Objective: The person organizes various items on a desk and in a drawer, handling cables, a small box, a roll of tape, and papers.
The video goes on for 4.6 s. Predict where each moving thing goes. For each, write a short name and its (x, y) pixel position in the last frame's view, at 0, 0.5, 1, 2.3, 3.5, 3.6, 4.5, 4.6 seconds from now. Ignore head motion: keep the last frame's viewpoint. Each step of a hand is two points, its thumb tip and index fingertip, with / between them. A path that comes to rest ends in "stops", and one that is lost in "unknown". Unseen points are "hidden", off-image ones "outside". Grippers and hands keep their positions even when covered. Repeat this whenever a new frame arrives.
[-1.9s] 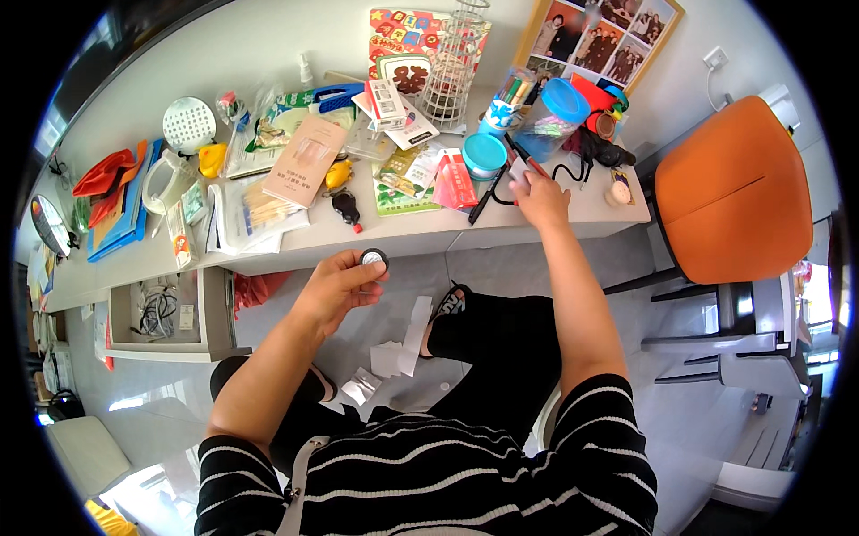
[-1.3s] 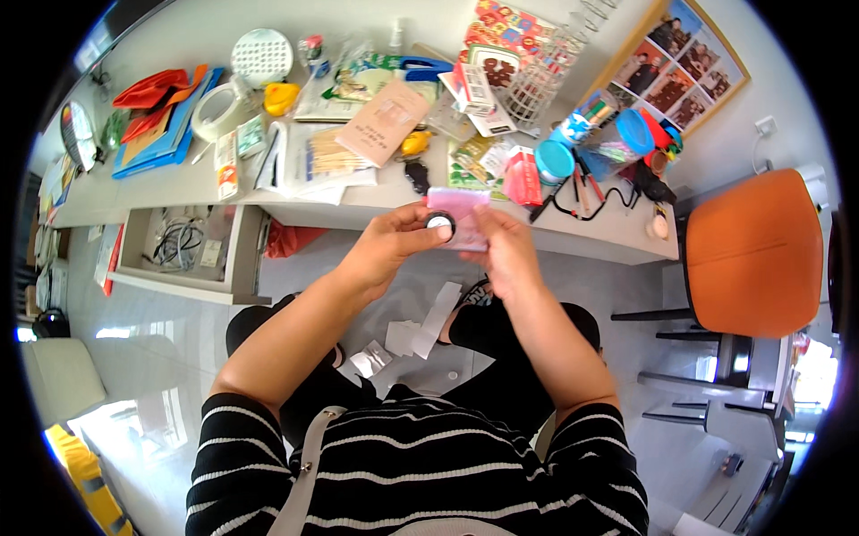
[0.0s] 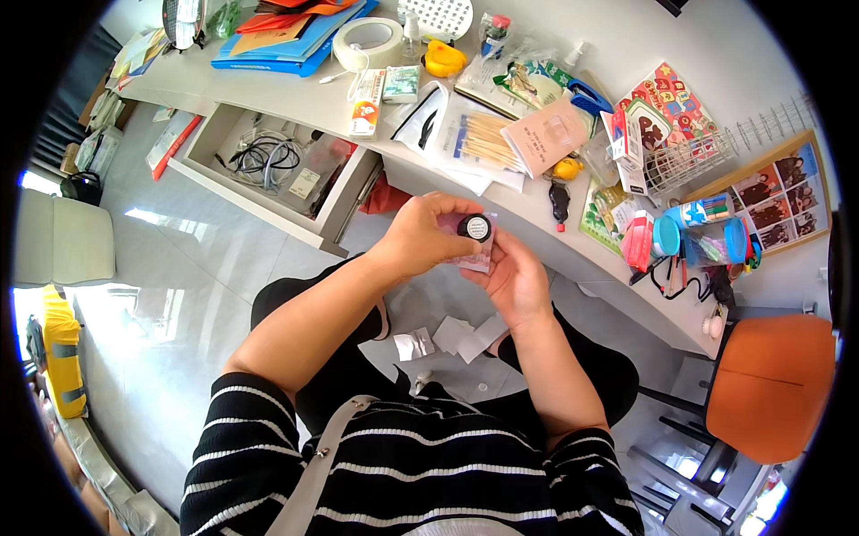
small black tape roll: (474, 228) (464, 231) (463, 224) (456, 215) (541, 287) (539, 287) (383, 230) (383, 230)
flat pink packet: (470, 243) (467, 244) (459, 239) (448, 232) (527, 291) (528, 291) (407, 232) (407, 232)
wide white desk drawer: (494, 218) (494, 218) (491, 232) (472, 256) (467, 250) (467, 249) (475, 256) (475, 256)
left hand: (477, 248)/(476, 214) (473, 253)/(474, 221) (462, 246)/(463, 211) (453, 235)/(461, 205) (386, 279)/(389, 269) (392, 286)/(397, 270) (413, 363)/(429, 336) (412, 365)/(427, 337)
right hand: (510, 231)/(482, 223) (487, 228)/(465, 227) (509, 250)/(517, 239) (474, 214)/(476, 201) (549, 283)/(550, 279) (547, 281)/(548, 278) (426, 223)/(426, 205) (455, 232)/(438, 215)

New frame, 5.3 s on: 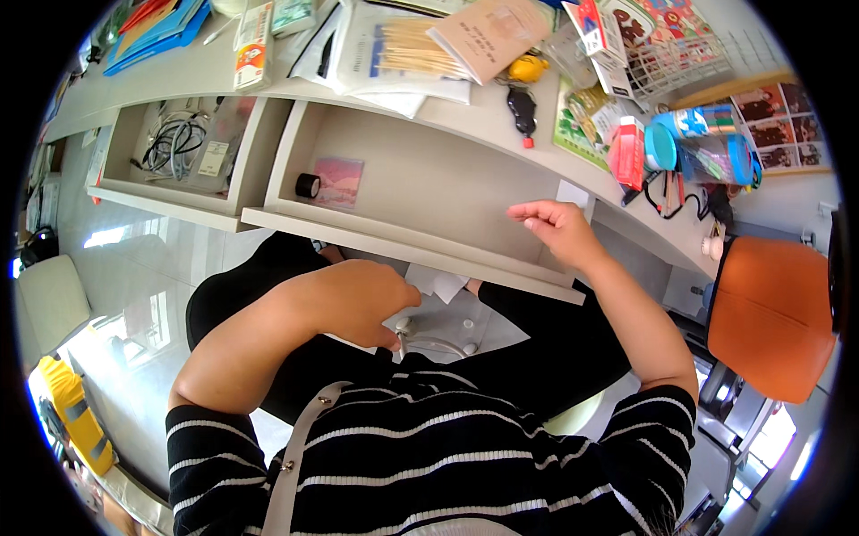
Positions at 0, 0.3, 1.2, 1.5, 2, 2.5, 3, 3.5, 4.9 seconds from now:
orange-brown cloth: hidden hidden hidden hidden hidden hidden (614, 356) (586, 340) (527, 239)
left hand: (388, 343)/(408, 307) (404, 341)/(424, 307) (402, 334)/(421, 302) (404, 335)/(421, 304) (442, 368)/(459, 350) (485, 331)/(506, 342) (471, 258)/(483, 236) (433, 179)/(427, 173) (540, 244)/(558, 208)
right hand: (529, 228)/(512, 211) (544, 233)/(535, 220) (514, 227)/(512, 223) (469, 322)/(472, 316) (456, 305)/(446, 303) (489, 339)/(481, 299) (656, 334)/(655, 331) (581, 340)/(587, 353) (561, 286)/(586, 208)

